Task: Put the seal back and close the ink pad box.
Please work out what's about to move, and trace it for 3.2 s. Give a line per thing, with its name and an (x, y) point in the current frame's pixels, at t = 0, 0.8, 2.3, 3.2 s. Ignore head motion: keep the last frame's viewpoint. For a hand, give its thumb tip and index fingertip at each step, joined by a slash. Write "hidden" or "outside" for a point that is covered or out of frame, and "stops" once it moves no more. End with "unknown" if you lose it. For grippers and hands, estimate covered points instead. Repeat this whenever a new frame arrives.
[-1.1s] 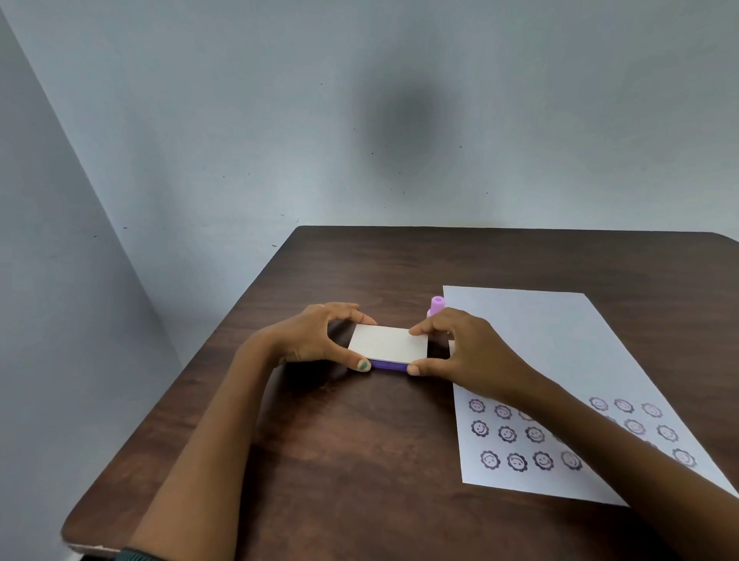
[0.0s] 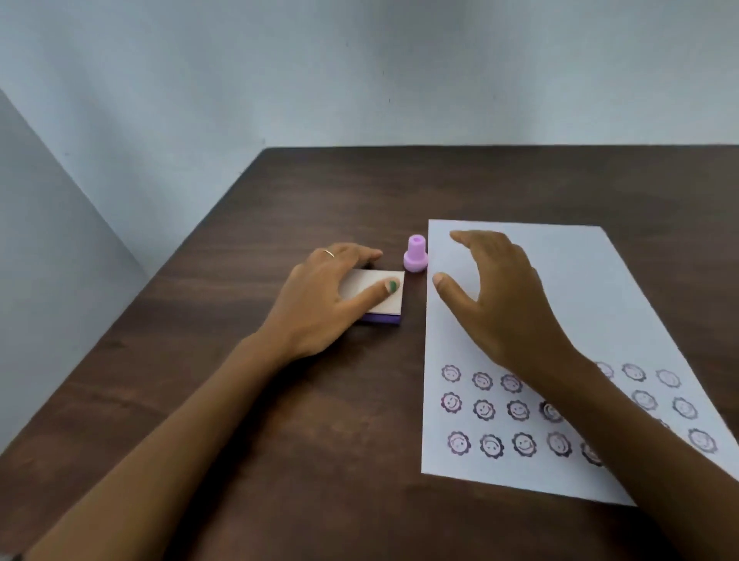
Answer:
white and purple ink pad box: (369, 295) (361, 278) (363, 256) (388, 223)
small pink stamp: (416, 254) (416, 254) (419, 252) (437, 223)
white paper sheet with stamp marks: (552, 341) (555, 307) (606, 310) (606, 310)
left hand: (389, 281)/(383, 252) (361, 244)/(338, 224) (378, 272)/(359, 228) (402, 236)/(386, 198)
right hand: (434, 275)/(453, 233) (440, 292)/(450, 255) (420, 230)/(411, 240) (432, 211)/(430, 201)

